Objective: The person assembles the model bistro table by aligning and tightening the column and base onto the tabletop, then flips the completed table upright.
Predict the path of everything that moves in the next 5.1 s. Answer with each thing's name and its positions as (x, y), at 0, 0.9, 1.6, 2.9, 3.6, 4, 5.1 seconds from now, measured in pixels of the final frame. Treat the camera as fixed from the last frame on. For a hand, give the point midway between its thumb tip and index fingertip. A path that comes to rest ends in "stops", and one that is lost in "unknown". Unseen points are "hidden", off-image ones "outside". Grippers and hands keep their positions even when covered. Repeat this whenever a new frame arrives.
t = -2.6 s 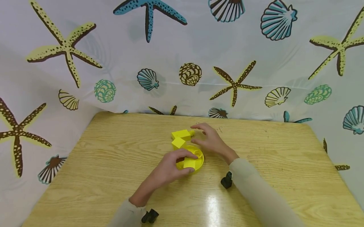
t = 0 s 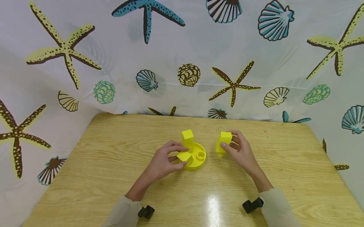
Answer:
yellow block-shaped table leg: (224, 143) (222, 145) (212, 153) (209, 156) (208, 157) (208, 158) (205, 156)
right hand: (210, 136) (211, 140) (203, 147) (199, 149) (201, 149) (201, 151) (195, 149)

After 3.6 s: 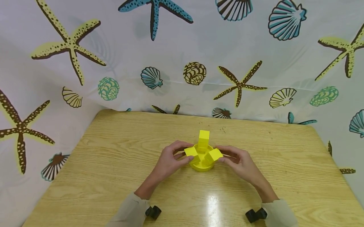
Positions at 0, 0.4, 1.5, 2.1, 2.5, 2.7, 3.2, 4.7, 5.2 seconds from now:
right hand: (205, 149) (204, 150) (199, 149) (200, 149) (196, 146) (196, 145) (203, 145) (203, 151) (202, 151)

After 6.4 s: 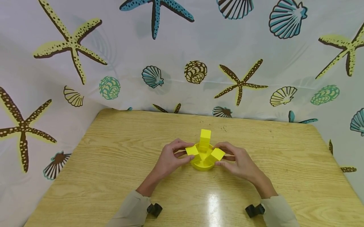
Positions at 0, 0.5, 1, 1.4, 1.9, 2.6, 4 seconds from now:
yellow round tabletop with two attached legs: (203, 156) (204, 157) (204, 157) (204, 156) (206, 152) (208, 144) (206, 149)
yellow block-shaped table leg: (214, 156) (215, 156) (215, 156) (215, 156) (218, 145) (220, 131) (215, 160)
right hand: (202, 151) (202, 148) (198, 150) (197, 151) (202, 146) (206, 142) (205, 143)

